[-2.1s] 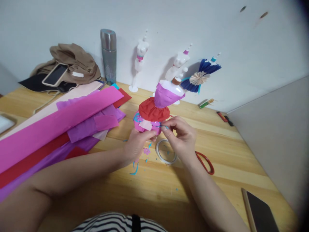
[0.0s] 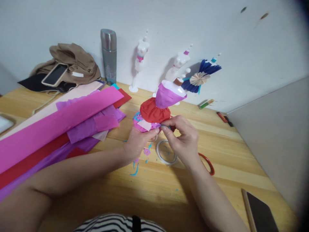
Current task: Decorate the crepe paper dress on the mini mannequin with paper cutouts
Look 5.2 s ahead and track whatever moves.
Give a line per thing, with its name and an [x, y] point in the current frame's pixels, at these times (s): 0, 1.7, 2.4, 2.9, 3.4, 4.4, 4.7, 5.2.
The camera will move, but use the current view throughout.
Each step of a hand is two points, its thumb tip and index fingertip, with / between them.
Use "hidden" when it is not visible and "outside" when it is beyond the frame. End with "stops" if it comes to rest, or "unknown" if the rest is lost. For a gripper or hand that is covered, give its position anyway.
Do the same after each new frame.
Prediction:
turquoise paper cutout: [163, 126] [164, 128] [162, 130] [164, 131] [164, 129] [169, 123] [167, 127] [167, 125]
right hand: [162, 125]/[160, 130] [166, 128]/[161, 130] [164, 129]/[159, 130] [166, 129]/[160, 130] [167, 127]/[161, 129] [162, 124]/[167, 129] stops

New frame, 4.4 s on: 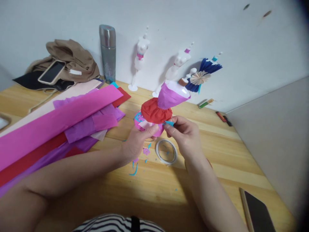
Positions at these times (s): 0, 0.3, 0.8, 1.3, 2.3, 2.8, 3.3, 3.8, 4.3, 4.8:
turquoise paper cutout: [169, 123] [167, 126] [166, 124] [165, 124] [166, 126] [163, 128] [165, 129] [166, 126] [165, 124] [165, 131]
right hand: [161, 124]/[167, 129] [159, 128]/[165, 131] [161, 124]/[166, 130] [164, 124]/[164, 129] [162, 126]/[164, 130] [159, 130]/[162, 132] [163, 131]/[163, 132] [158, 128]/[165, 132] [161, 126]/[168, 130] [160, 131]/[162, 132]

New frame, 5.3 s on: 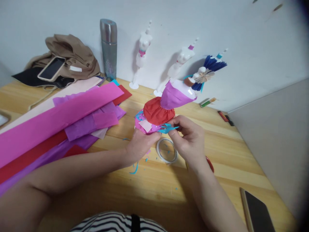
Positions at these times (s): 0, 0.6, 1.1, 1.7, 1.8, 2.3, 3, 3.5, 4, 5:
turquoise paper cutout: [168, 128] [174, 128] [162, 158] [157, 167] [158, 166] [160, 164] [161, 154] [151, 172] [154, 170] [154, 185]
left hand: [168, 130]/[168, 120] [166, 133]/[160, 129] [153, 133]/[154, 149] [163, 169]/[149, 165] [161, 167]/[149, 164] [161, 167]/[151, 163] [155, 156]/[154, 142] [159, 164]/[153, 165] [162, 160]/[152, 162] [162, 187]/[151, 180]
right hand: [166, 127]/[167, 131] [168, 131]/[171, 135] [158, 156]/[161, 159] [159, 160]/[152, 162] [160, 160]/[154, 161] [155, 163]/[158, 160] [159, 160]/[161, 162] [153, 178]/[159, 180] [155, 175]/[158, 169] [155, 186]/[160, 180]

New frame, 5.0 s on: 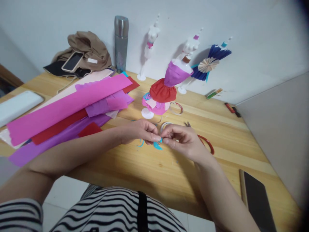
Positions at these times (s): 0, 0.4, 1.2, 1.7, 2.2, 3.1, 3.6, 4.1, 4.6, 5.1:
turquoise paper cutout: [158, 144] [157, 140] [157, 135] [154, 131] [154, 130] [153, 128] [156, 136] [159, 145] [159, 134] [157, 143]
left hand: [164, 144]/[156, 143] [164, 137]/[155, 139] [164, 133]/[153, 134] [160, 131]/[153, 132] [156, 145]/[153, 144] [154, 146]/[148, 142] [156, 147]/[156, 147] [163, 142]/[158, 142] [164, 133]/[157, 135] [163, 141]/[160, 141]
right hand: [159, 140]/[163, 142] [161, 135]/[165, 141] [163, 132]/[166, 138] [167, 129]/[171, 136] [149, 144]/[155, 150] [152, 144]/[150, 151] [147, 143]/[147, 146] [161, 137]/[159, 134] [162, 138]/[163, 135] [157, 143]/[155, 136]

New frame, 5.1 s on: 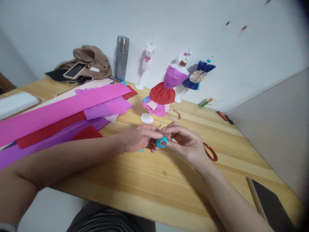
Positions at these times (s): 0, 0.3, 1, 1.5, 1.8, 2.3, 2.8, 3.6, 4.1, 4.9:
turquoise paper cutout: [162, 142] [161, 144] [164, 135] [160, 131] [160, 130] [163, 129] [161, 130] [161, 130] [159, 130] [163, 121]
left hand: [168, 139]/[164, 142] [168, 138]/[164, 142] [166, 144]/[163, 140] [164, 129]/[158, 134] [162, 125]/[160, 134] [166, 127]/[159, 131] [158, 124]/[156, 130] [158, 134]/[154, 135] [156, 117]/[156, 130] [145, 108]/[150, 117]
right hand: [162, 141]/[159, 135] [164, 141]/[163, 142] [164, 129]/[168, 132] [165, 133]/[168, 130] [160, 134]/[159, 136] [166, 128]/[166, 135] [163, 129]/[164, 133] [156, 133]/[161, 136] [156, 132]/[160, 136] [161, 122]/[165, 128]

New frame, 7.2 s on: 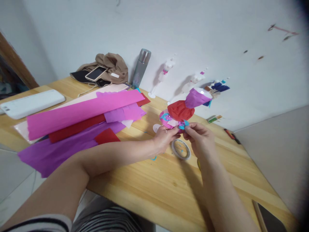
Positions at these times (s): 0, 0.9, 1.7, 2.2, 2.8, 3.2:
turquoise paper cutout: [183, 125] [189, 130] [194, 135] [191, 138] [188, 147] [189, 151]
left hand: [184, 126]/[180, 126] [190, 141]/[187, 138] [201, 136]/[191, 138] [197, 138]/[189, 141] [192, 144]/[185, 150] [194, 151]/[186, 155]
right hand: [182, 126]/[185, 129] [188, 131]/[192, 135] [196, 137]/[197, 144] [193, 143]/[193, 142] [195, 105]/[197, 95] [202, 93]/[201, 85]

